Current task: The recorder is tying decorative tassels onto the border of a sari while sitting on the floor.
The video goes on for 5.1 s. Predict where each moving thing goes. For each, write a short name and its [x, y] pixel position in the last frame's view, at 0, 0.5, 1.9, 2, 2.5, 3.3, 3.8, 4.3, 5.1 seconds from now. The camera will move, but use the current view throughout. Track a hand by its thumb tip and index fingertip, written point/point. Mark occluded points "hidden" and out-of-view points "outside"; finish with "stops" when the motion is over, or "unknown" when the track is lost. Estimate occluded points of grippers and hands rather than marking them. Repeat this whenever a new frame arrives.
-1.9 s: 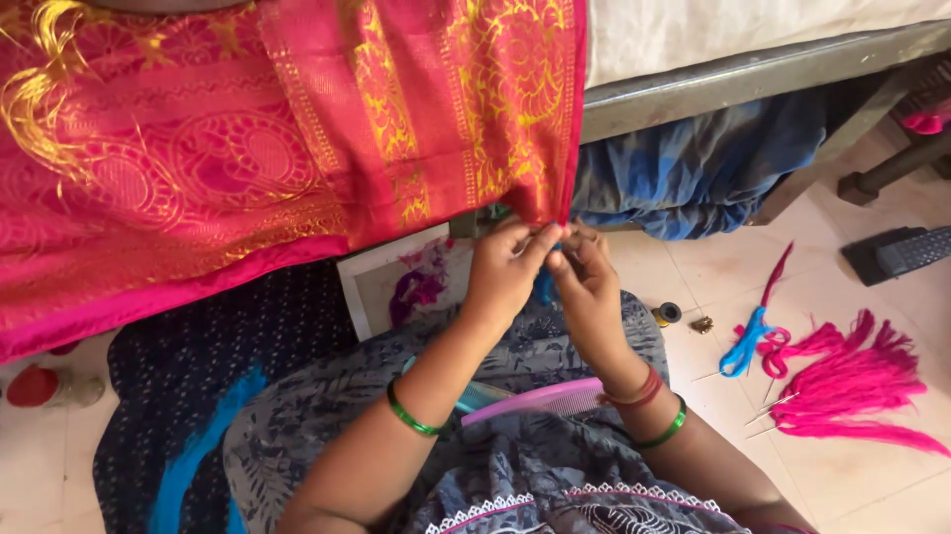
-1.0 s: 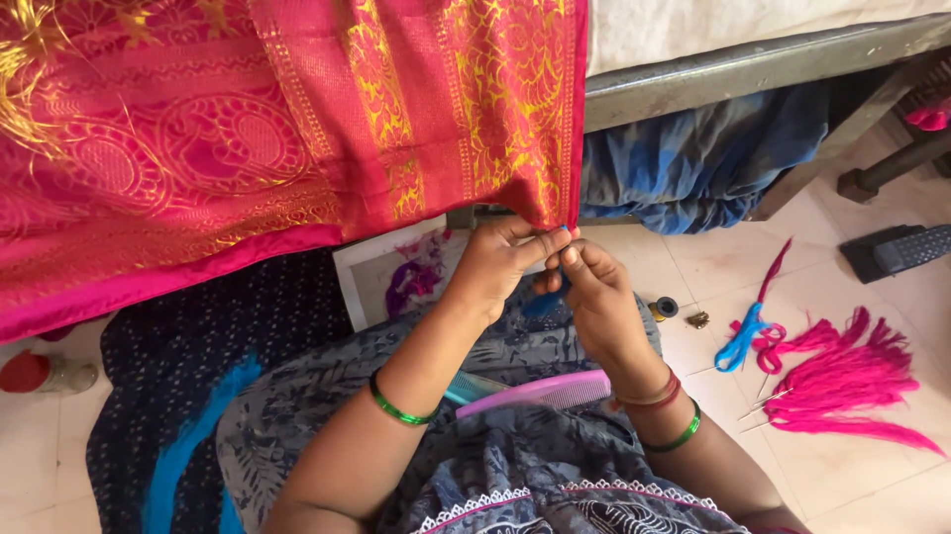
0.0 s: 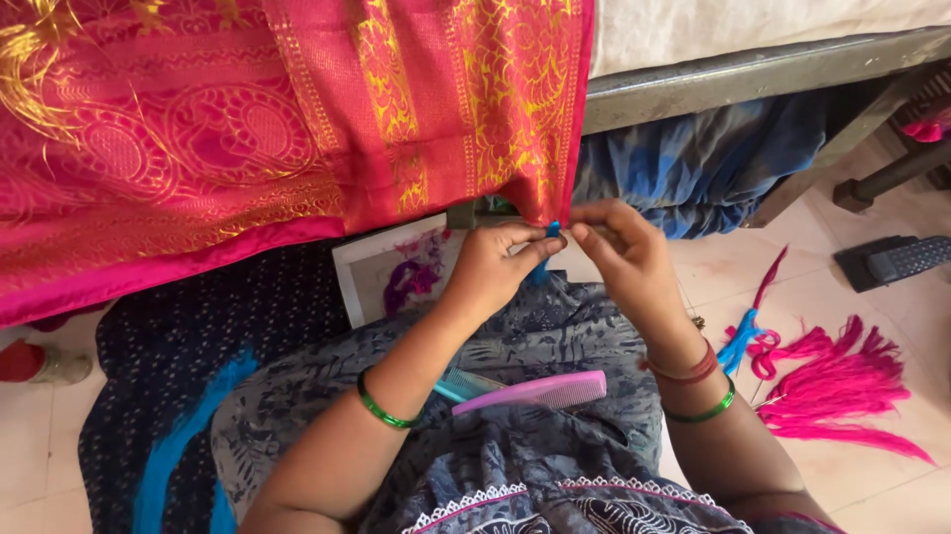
blue tassel thread bundle: [541, 264] [546, 273] [579, 214] [575, 223] [555, 265] [544, 283] [567, 265] [556, 288] [543, 273]
gold thread strand: hidden hidden hidden hidden hidden hidden [563, 267] [564, 283] [589, 239]
pink and gold sari: [305, 126] [308, 129] [286, 133] [293, 132] [264, 128] [315, 129] stops
left hand: [559, 248]/[556, 238] [554, 238]/[551, 225] [578, 220]/[582, 221] [577, 219]/[580, 218] [579, 216]/[580, 208] [554, 220]/[564, 221] [567, 226]/[578, 229] stops
right hand: [574, 230]/[571, 219] [570, 236]/[553, 236] [569, 164]/[569, 160] [477, 164]/[476, 148] [226, 126]/[188, 124] [727, 265]/[722, 268] [581, 281]/[586, 264] [572, 297]/[572, 279] [609, 249]/[607, 245]

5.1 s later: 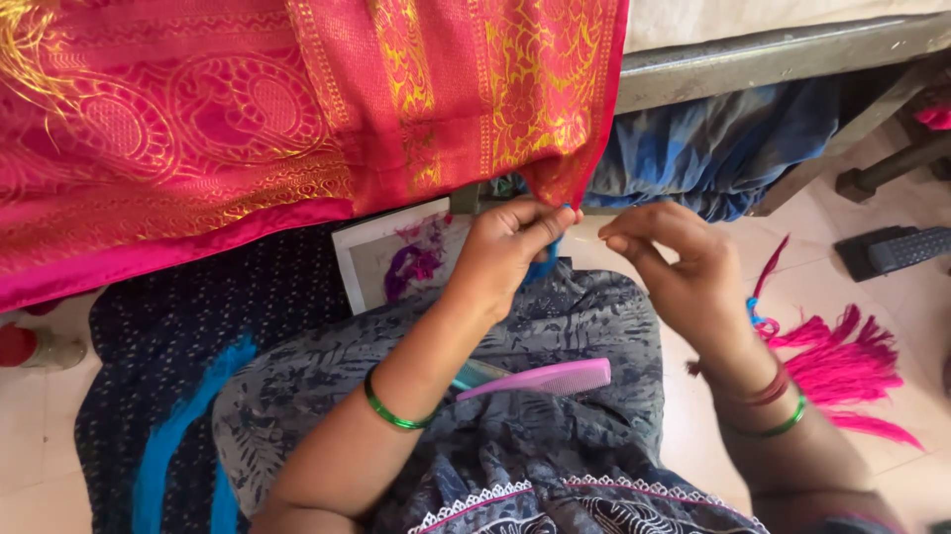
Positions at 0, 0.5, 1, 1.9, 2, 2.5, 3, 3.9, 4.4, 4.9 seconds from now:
blue tassel thread bundle: [544, 264] [539, 266] [527, 264] [522, 192] [514, 180] [519, 184] [523, 187] [530, 260] [531, 220] [525, 213]
gold thread strand: [593, 230] [581, 222] [570, 224] [565, 215] hidden hidden hidden [559, 223] [522, 203] [546, 209]
pink and gold sari: [315, 111] [321, 110] [321, 110] [316, 107] [314, 104] [316, 95] [317, 91] [303, 101] [301, 97] [314, 96]
left hand: [566, 216]/[574, 218] [574, 223]/[577, 224] [562, 211]/[564, 219] [550, 214]/[537, 209] [548, 214]/[545, 212] [537, 205]/[541, 203] [558, 223]/[559, 219] [534, 221]/[540, 221] [540, 219]/[542, 218] [551, 215]/[545, 210]
right hand: [615, 240]/[612, 235] [601, 229]/[597, 227] [600, 236]/[577, 235] [589, 220]/[580, 221] [577, 208]/[560, 205] [530, 187]/[521, 176] [597, 172]/[607, 167] [592, 246]/[586, 238] [545, 204]/[525, 188] [526, 176]/[523, 165]

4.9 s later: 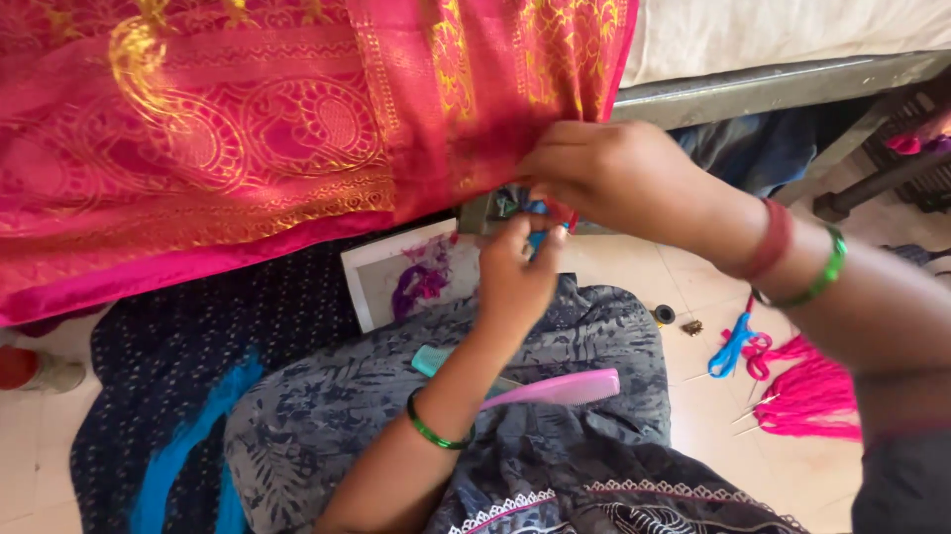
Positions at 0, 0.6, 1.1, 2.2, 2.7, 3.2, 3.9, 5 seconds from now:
blue tassel thread bundle: [538, 231] [570, 232] hidden [559, 225] [557, 243] [555, 259] [544, 240] [567, 249]
gold thread strand: [561, 226] [586, 232] hidden hidden hidden [574, 231] [568, 224] [562, 221]
left hand: [563, 233]/[557, 228] [565, 243]/[566, 235] [558, 236]/[560, 226] [555, 234]/[548, 226] [552, 232]/[554, 223] [558, 227]/[562, 230] [560, 230]/[552, 225] [541, 213]/[543, 223]
right hand: [546, 196]/[543, 186] [628, 257]/[599, 246] [561, 205]/[554, 203] [608, 249]/[582, 233] [558, 207]/[546, 202] [592, 235]/[601, 210] [592, 228]/[590, 216] [578, 223]/[576, 229]

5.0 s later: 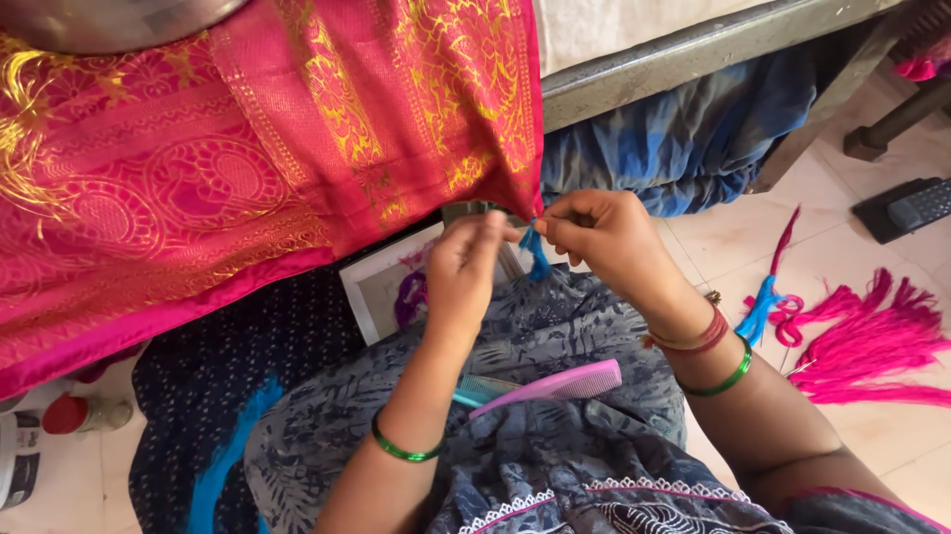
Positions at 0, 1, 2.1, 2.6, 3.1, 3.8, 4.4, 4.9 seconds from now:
blue tassel thread bundle: [535, 252] [533, 262] hidden [518, 283] [529, 270] stops
gold thread strand: [525, 225] [530, 225] hidden hidden [530, 240] [542, 233] [542, 235] [535, 235]
left hand: [500, 221]/[507, 230] [516, 229]/[518, 221] [542, 246]/[538, 241] [521, 244]/[518, 244] [525, 251]/[525, 247] [544, 257]/[540, 245] [525, 240]/[520, 235] [517, 241]/[514, 233]
right hand: [542, 225]/[542, 230] [541, 228]/[546, 232] [564, 244]/[551, 233] [542, 259]/[518, 237] [544, 241]/[544, 236] [561, 244]/[562, 238] [565, 241]/[558, 229] [562, 242]/[551, 236]

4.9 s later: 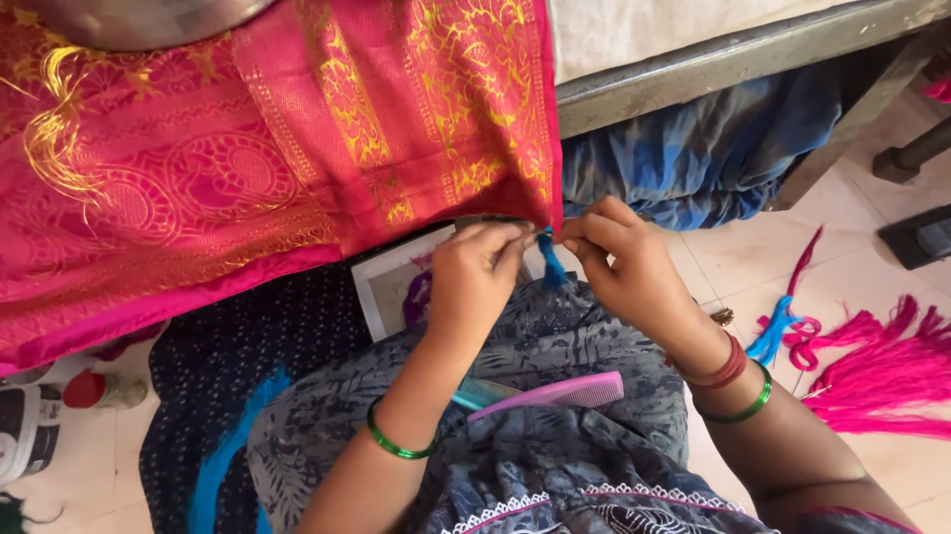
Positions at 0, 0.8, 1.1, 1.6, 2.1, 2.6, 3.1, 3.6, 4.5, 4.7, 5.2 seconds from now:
blue tassel thread bundle: [551, 264] [551, 264] [551, 264] [551, 264] [551, 264] [551, 264] [516, 257] [532, 221] [557, 229] [560, 233] [541, 214]
gold thread strand: [545, 234] [543, 242] [536, 238] [540, 234] [544, 231] [555, 234] [545, 226] [547, 212] [550, 189] [553, 191] [541, 202]
large black-handled scissors: hidden hidden hidden hidden hidden hidden hidden hidden [637, 410] [659, 421] [685, 361]
pink and gold sari: [291, 151] [291, 151] [291, 151] [291, 151] [291, 151] [291, 151] [291, 151] [323, 174] [361, 170] [356, 173] [311, 176]
left hand: [527, 240]/[525, 231] [527, 243]/[524, 240] [538, 245]/[536, 240] [516, 242]/[512, 241] [541, 239]/[536, 236] [530, 228]/[526, 227] [506, 221]/[501, 224] [516, 215]/[519, 217] [551, 206]/[550, 207] [552, 207]/[546, 206] [533, 211]/[526, 216]
right hand: [572, 242]/[561, 236] [558, 253]/[555, 240] [552, 239]/[544, 234] [534, 249]/[516, 231] [567, 241]/[554, 226] [586, 234]/[590, 234] [590, 238]/[593, 232] [624, 411]/[613, 393] [692, 465]/[685, 441] [710, 473]/[685, 434] [696, 434]/[703, 419]

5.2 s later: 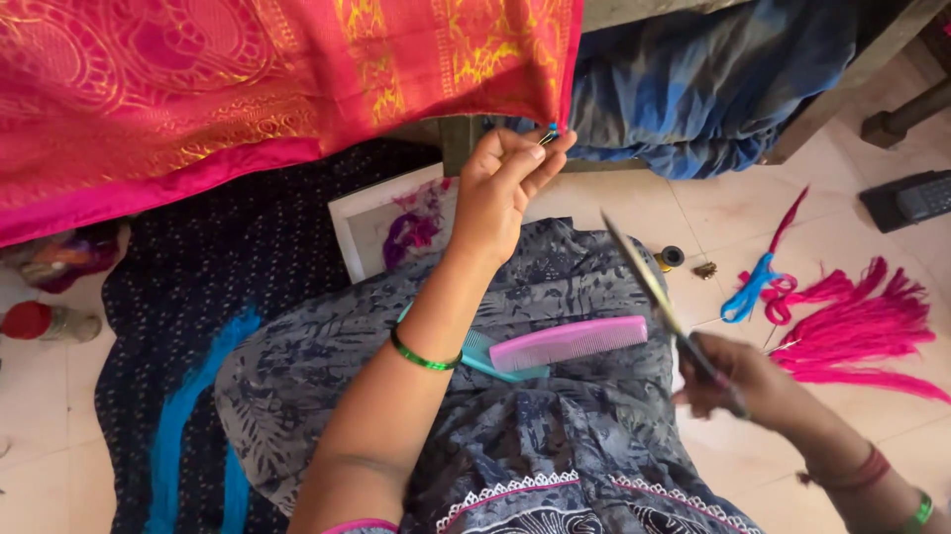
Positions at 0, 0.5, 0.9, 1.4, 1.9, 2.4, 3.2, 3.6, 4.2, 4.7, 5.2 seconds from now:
blue tassel thread bundle: [550, 138] [537, 190] [521, 190] [526, 189] [454, 202] [477, 207] [545, 176] [545, 181] [543, 185] [542, 190] [513, 196]
large black-handled scissors: [676, 323] [646, 231] [667, 243] [686, 263] [691, 197] [696, 190] [739, 184] [698, 172] [645, 150] [638, 158] [608, 349]
pink and gold sari: [290, 77] [273, 64] [271, 65] [288, 55] [265, 63] [268, 64] [272, 58] [281, 51] stops
left hand: [536, 149]/[529, 154] [521, 155]/[513, 161] [518, 121]/[522, 121] [545, 119]/[548, 122] [526, 130]/[525, 143] [526, 131]/[530, 143] [552, 121]/[563, 114] [551, 151]/[564, 148] [546, 156]/[559, 155] [545, 159]/[556, 161] [520, 166]/[535, 174]
right hand: [681, 395]/[689, 381] [677, 294]/[675, 284] [684, 298]/[699, 292] [700, 328]/[714, 315] [737, 252]/[747, 237] [733, 253]/[751, 229] [763, 252]/[792, 219] [722, 239]/[767, 197] [679, 219]/[711, 158] [697, 199]/[707, 181] [660, 371]/[653, 357]

